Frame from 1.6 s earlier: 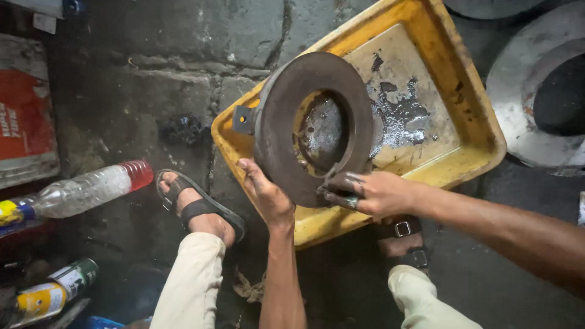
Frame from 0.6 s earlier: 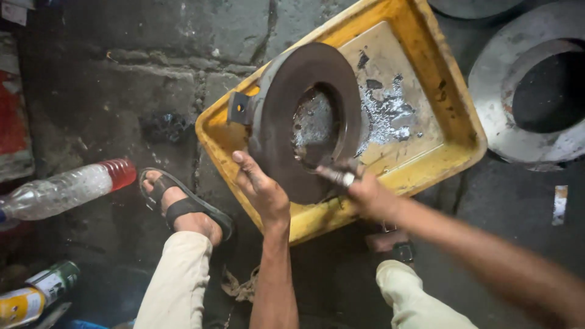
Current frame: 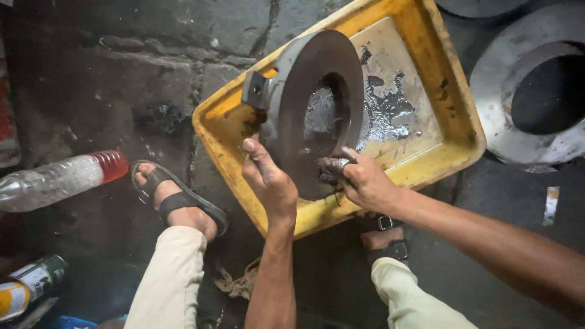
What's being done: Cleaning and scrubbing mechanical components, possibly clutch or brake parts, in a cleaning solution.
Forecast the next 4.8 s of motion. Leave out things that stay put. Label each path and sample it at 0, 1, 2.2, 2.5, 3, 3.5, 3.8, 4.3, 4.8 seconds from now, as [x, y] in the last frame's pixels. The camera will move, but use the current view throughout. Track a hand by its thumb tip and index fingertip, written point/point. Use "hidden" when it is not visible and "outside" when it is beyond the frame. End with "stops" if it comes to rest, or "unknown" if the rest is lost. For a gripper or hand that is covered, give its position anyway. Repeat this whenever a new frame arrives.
dark metal clutch pressure plate: [313, 115] [332, 104] [341, 98] [344, 98] [347, 97] [325, 97] [312, 92] stops
small dark scrubbing pad: [329, 174] [420, 120] [400, 113] [399, 104] [426, 107] [415, 114] [415, 114] [399, 111] [393, 110]
left hand: [247, 143]/[260, 129] [284, 135]/[293, 129] [321, 138]/[320, 125] [322, 137]/[323, 126] [319, 135]/[322, 124] [301, 132]/[306, 121] [296, 130]/[298, 120] stops
right hand: [339, 183]/[324, 165] [436, 118]/[417, 103] [423, 72]/[419, 104] [417, 70]/[406, 91] [460, 65]/[417, 76] [428, 74]/[420, 106] [422, 67]/[421, 99] [406, 65]/[409, 98] [403, 66]/[397, 96]

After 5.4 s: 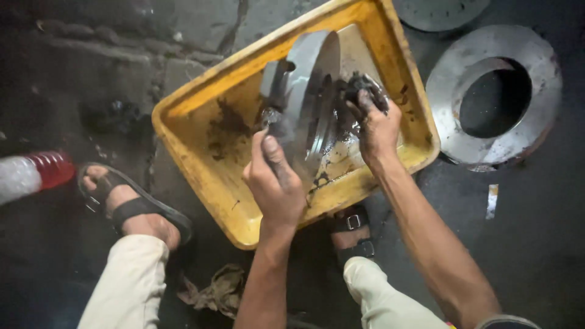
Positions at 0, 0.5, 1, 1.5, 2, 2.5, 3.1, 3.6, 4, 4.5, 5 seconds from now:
dark metal clutch pressure plate: [307, 105] [303, 119] [301, 119] [294, 117] [289, 118] [307, 111] [306, 125] [259, 164] [246, 185] [227, 192] [227, 203]
small dark scrubbing pad: [359, 90] [320, 143] [309, 144] [304, 185] [344, 123] [343, 114] [380, 134] [328, 128] hidden hidden hidden
black rag: [114, 117] [114, 117] [114, 117] [114, 117] [114, 117] [114, 117] [114, 117] [114, 117] [114, 117] [130, 101] [284, 83]
left hand: [274, 137]/[277, 129] [263, 147]/[276, 139] [248, 147]/[257, 136] [242, 142]/[253, 139] [241, 145]/[257, 153] [286, 138]/[281, 122] [313, 138]/[322, 145] [240, 183]/[266, 185] [208, 208]/[245, 214] [190, 209]/[231, 213] [180, 218]/[215, 204]
right hand: [358, 94]/[363, 78] [324, 154]/[314, 131] [314, 158]/[293, 141] [316, 203]/[296, 194] [336, 130]/[334, 122] [342, 131]/[332, 107] [378, 134]/[374, 124] [329, 124]/[324, 112] [170, 82]/[150, 72] [147, 97]/[132, 100] [290, 48]/[288, 44]

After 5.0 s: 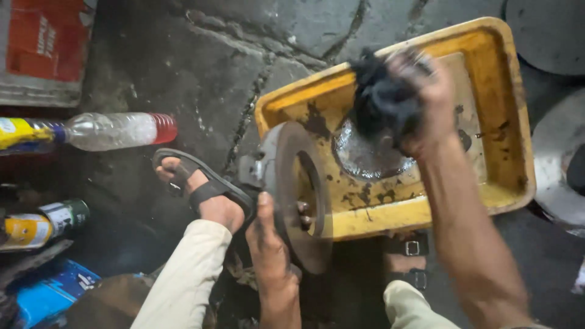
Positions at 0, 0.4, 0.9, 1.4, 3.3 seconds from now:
dark metal clutch pressure plate: [294, 195] [295, 183] [297, 186] [297, 191] [199, 96]
black rag: [384, 101] [304, 137] [295, 128] [390, 161] hidden
clear plastic bottle with red liquid and yellow nozzle: [117, 131] [117, 131] [117, 131] [117, 131] [122, 157]
left hand: [262, 199]/[290, 194] [269, 191]/[292, 189] [264, 195]/[290, 191] [255, 165]/[281, 173] [154, 120]/[162, 134]
right hand: [401, 69]/[398, 65] [299, 146]/[297, 133] [302, 138]/[290, 125] [398, 159]/[395, 151] unknown

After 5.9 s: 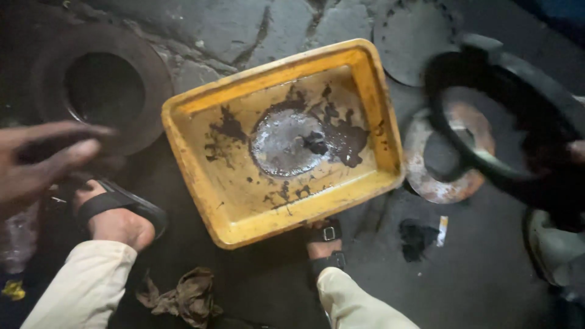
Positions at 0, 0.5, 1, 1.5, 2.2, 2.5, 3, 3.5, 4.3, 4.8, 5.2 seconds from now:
shiny metal clutch pressure plate: hidden [294, 156] [254, 171] [261, 176] [256, 191] [255, 191] [251, 192] [244, 188] [256, 184] [259, 182] [261, 178]
small dark scrubbing pad: [315, 143] [315, 143] [315, 143] [319, 157] [342, 162] [357, 160] [352, 172] [345, 174] [226, 188] [233, 198] [257, 229]
left hand: [91, 150]/[111, 141] [197, 183]/[229, 167] [230, 163]/[246, 151] [206, 164]/[212, 157] [197, 183]/[210, 173] [192, 182]/[221, 168] [188, 184]/[217, 170] [182, 181]/[213, 168] [183, 182]/[217, 163] [174, 183]/[220, 161] [173, 182]/[219, 162]

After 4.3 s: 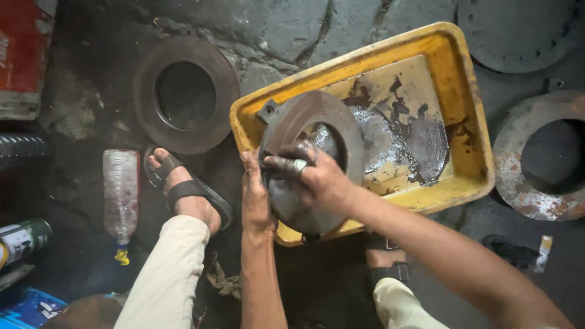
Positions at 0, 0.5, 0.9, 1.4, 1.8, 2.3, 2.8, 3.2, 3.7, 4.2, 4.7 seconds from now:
shiny metal clutch pressure plate: [313, 163] [315, 161] [318, 156] [325, 155] [334, 151] [347, 142] stops
small dark scrubbing pad: [279, 164] [284, 176] [305, 208] [332, 214] [347, 199] [342, 194] [355, 192] [391, 147] [393, 121] [391, 122] [421, 167]
left hand: [242, 155]/[276, 139] [235, 156]/[278, 137] [235, 155]/[277, 138] [262, 147]/[282, 141] [269, 152]/[285, 145] [292, 149]/[284, 154] [296, 153]/[290, 166] [294, 152]/[289, 161] stops
right hand: [296, 174]/[272, 153] [294, 183]/[274, 165] [299, 214]/[282, 203] [327, 230]/[315, 214] [342, 203]/[333, 196] [351, 210]/[343, 195] [365, 200]/[352, 183] [389, 163]/[382, 151] [395, 137]/[382, 128] [386, 135]/[379, 125] [431, 166]/[420, 155]

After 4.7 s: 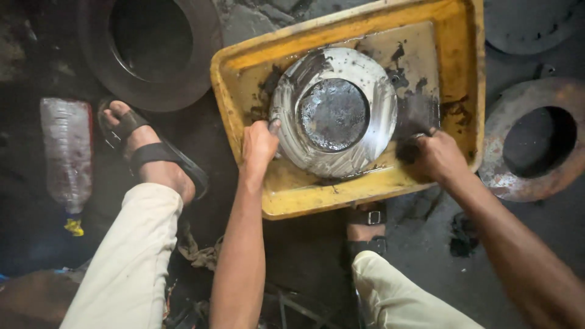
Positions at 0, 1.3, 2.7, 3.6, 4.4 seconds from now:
shiny metal clutch pressure plate: [334, 113] [336, 114] [338, 117] [348, 109] [347, 114]
small dark scrubbing pad: [411, 149] [388, 89] [326, 64] [309, 67] [307, 71]
left hand: [280, 120]/[272, 129] [281, 121]/[273, 132] [286, 124]/[276, 133] [285, 136]/[279, 135] [284, 135]/[282, 132]
right hand: [421, 149]/[411, 136] [388, 98]/[380, 88] [327, 81]/[318, 59] [305, 103]/[286, 86] [299, 94]/[287, 77]

